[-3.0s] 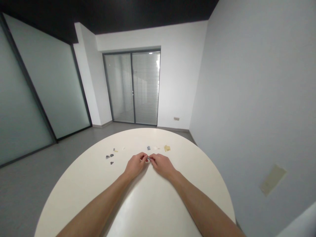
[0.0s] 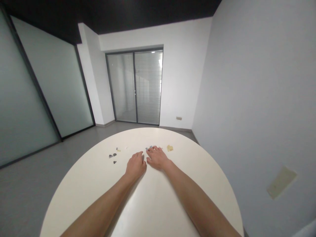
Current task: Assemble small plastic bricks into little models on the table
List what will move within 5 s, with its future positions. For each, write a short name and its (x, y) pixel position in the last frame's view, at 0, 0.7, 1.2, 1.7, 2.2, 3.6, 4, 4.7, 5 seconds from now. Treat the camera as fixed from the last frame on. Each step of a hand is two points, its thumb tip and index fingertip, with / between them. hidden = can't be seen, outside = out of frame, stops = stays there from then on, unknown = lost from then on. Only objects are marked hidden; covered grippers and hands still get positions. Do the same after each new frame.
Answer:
small white brick: (127, 148) (127, 148) (127, 148) (130, 151) (134, 154) (150, 160) (150, 160) (151, 156) (152, 155)
left hand: (142, 161)/(143, 153) (134, 157)/(131, 150) (127, 153)/(122, 150) (132, 153)/(129, 149) (134, 155)/(134, 155) (147, 160)/(149, 160) (148, 161)/(149, 162) (149, 157)/(150, 157) (152, 155)/(153, 155)
right hand: (147, 158)/(146, 153) (148, 159)/(147, 155) (154, 160)/(151, 160) (153, 160)/(150, 160) (154, 160)/(151, 160) (152, 161)/(151, 161) (153, 161)/(152, 161) (153, 158)/(153, 157) (153, 157)/(153, 156)

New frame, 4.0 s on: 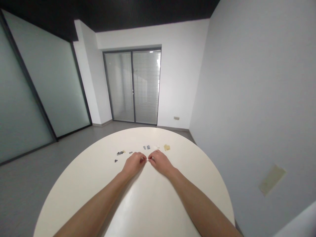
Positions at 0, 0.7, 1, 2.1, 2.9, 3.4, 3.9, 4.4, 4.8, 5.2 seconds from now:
left hand: (145, 160)/(146, 161) (146, 156)/(147, 156) (148, 154)/(150, 154) stops
right hand: (150, 160)/(149, 160) (150, 157)/(150, 156) (149, 156)/(150, 155) (149, 156)/(148, 154) stops

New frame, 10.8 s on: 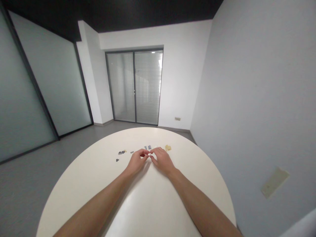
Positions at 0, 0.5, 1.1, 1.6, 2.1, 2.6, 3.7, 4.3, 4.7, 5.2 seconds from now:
small white brick: (149, 155) (149, 155) (150, 155) (150, 155) (149, 155) (149, 155) (150, 155) (150, 155) (158, 155) (159, 153)
right hand: (151, 156)/(150, 154) (151, 157)/(149, 155) (151, 156)/(149, 154) (151, 155)/(150, 155) (151, 156)/(150, 155) (151, 157)/(151, 156) (151, 156)/(150, 154) (152, 156)/(150, 155) (158, 155)/(156, 154) (160, 154)/(160, 154)

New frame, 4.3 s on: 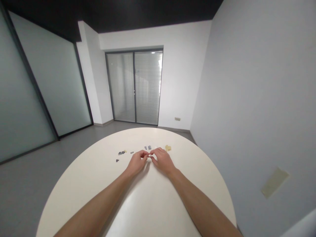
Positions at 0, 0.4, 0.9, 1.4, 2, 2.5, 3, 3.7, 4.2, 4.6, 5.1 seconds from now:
small white brick: (150, 155) (158, 155) (159, 153) (159, 151) (157, 147) (157, 147) (158, 149) (158, 149) (158, 149) hidden hidden
left hand: (148, 155)/(150, 156) (147, 158)/(149, 158) (148, 161)/(150, 161) (149, 163)/(152, 162) (149, 162)/(152, 162) (149, 163)/(152, 162) (149, 162)/(152, 162) (149, 162)/(152, 162) (149, 163)/(152, 162) (140, 156)/(140, 153) (127, 155)/(128, 154)
right hand: (152, 156)/(150, 155) (158, 155)/(156, 155) (160, 155)/(160, 154) (159, 152)/(160, 153) (159, 146)/(158, 147) (158, 147)/(158, 148) (159, 147)/(159, 145) (163, 152)/(161, 145) (163, 152)/(161, 145) (160, 154)/(158, 147) (160, 155)/(157, 148)

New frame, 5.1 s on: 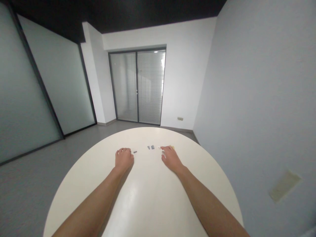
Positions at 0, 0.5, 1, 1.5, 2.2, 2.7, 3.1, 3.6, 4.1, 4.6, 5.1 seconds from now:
small tan brick: (131, 152) (133, 152) (151, 154) (152, 156) (152, 156) stops
left hand: (130, 155)/(131, 153) (132, 153)/(134, 152) (148, 157)/(152, 154) (151, 159)/(153, 158) (150, 157)/(151, 157) (148, 157)/(150, 156) stops
right hand: (163, 155)/(160, 149) (163, 155)/(159, 150) (154, 154)/(151, 156) (153, 158)/(152, 159) (151, 158)/(151, 158) (152, 156)/(152, 156) (153, 156)/(152, 155) stops

